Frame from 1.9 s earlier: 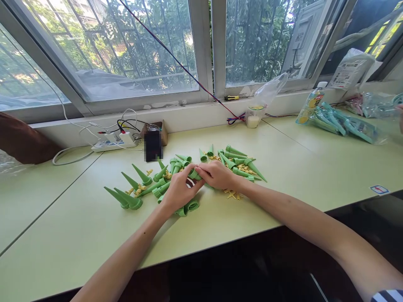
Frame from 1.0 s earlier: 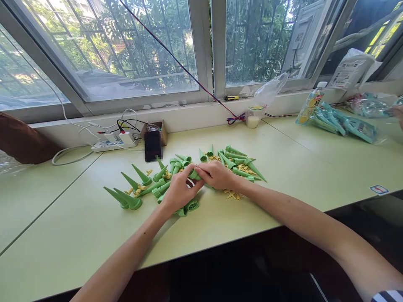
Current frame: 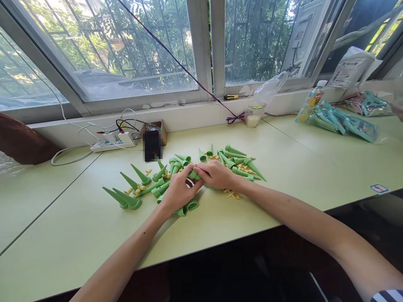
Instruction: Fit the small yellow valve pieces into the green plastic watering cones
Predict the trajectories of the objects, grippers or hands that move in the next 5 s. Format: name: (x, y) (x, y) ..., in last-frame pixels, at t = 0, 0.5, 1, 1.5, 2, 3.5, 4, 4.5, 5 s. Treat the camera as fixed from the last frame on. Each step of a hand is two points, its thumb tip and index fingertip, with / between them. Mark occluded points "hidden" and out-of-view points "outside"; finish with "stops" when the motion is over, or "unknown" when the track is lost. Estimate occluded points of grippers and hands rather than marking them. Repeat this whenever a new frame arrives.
green plastic watering cone: (194, 175) (194, 175) (193, 173) (194, 175) (193, 176) (198, 168) stops
left hand: (204, 179)/(201, 174) (203, 179)/(200, 172) (201, 178)/(197, 169) (198, 178)/(197, 169) (197, 180)/(200, 168) (200, 177)/(207, 166) (202, 175)/(192, 155) (200, 175)/(192, 184) (200, 174)/(197, 181)
right hand: (195, 170)/(203, 177) (195, 169)/(202, 177) (197, 168)/(203, 176) (196, 169)/(202, 177) (197, 169)/(201, 177) (202, 164)/(202, 171) (203, 160)/(209, 170) stops

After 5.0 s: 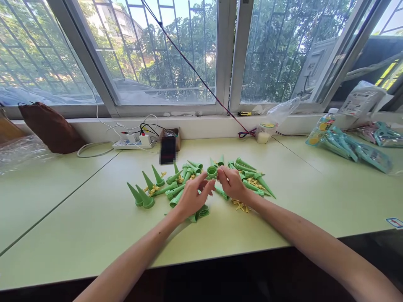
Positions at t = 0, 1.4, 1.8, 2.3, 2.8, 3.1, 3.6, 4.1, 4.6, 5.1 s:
left hand: (215, 181)/(210, 187) (215, 184)/(220, 169) (216, 189)/(210, 162) (217, 190)/(209, 160) (216, 190)/(213, 164) (216, 190)/(215, 164) (217, 190)/(215, 163) (216, 187)/(207, 158) (213, 183)/(215, 164) (216, 184)/(217, 166)
right hand: (219, 171)/(222, 181) (218, 172)/(219, 182) (219, 171)/(220, 181) (218, 171)/(213, 179) (218, 170)/(218, 183) (217, 170)/(223, 184) (215, 171)/(223, 183) (216, 170)/(216, 180) (216, 171)/(223, 181) (210, 179)/(216, 187)

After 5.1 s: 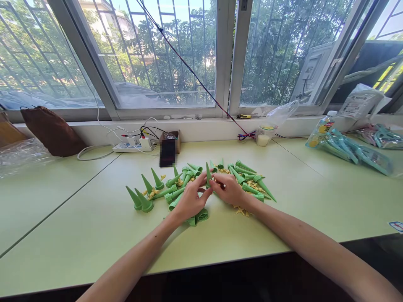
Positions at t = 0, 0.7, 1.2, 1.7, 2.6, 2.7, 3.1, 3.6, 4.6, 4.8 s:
left hand: (216, 188)/(216, 169) (214, 189)/(217, 175) (214, 187)/(215, 179) (213, 187)/(214, 174) (213, 187)/(210, 187) stops

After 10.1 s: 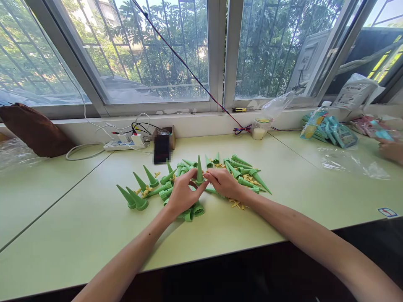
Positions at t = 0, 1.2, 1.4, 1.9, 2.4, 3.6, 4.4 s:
left hand: (208, 181)/(204, 180) (209, 179)/(206, 180) (208, 179)/(205, 180) (208, 180)/(205, 180) (208, 180)/(204, 182) (208, 184)/(201, 187) (208, 182)/(201, 185)

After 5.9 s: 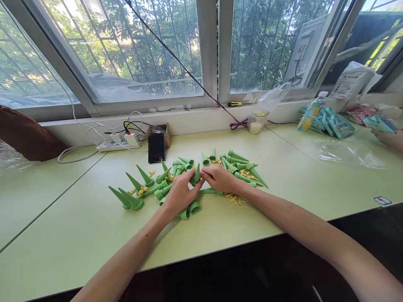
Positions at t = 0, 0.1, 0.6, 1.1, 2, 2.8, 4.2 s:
left hand: (202, 179)/(196, 184) (202, 180)/(195, 185) (203, 181)/(194, 187) (202, 181)/(195, 186) (202, 182)/(196, 186) (203, 182)/(201, 184) (199, 169)/(197, 167)

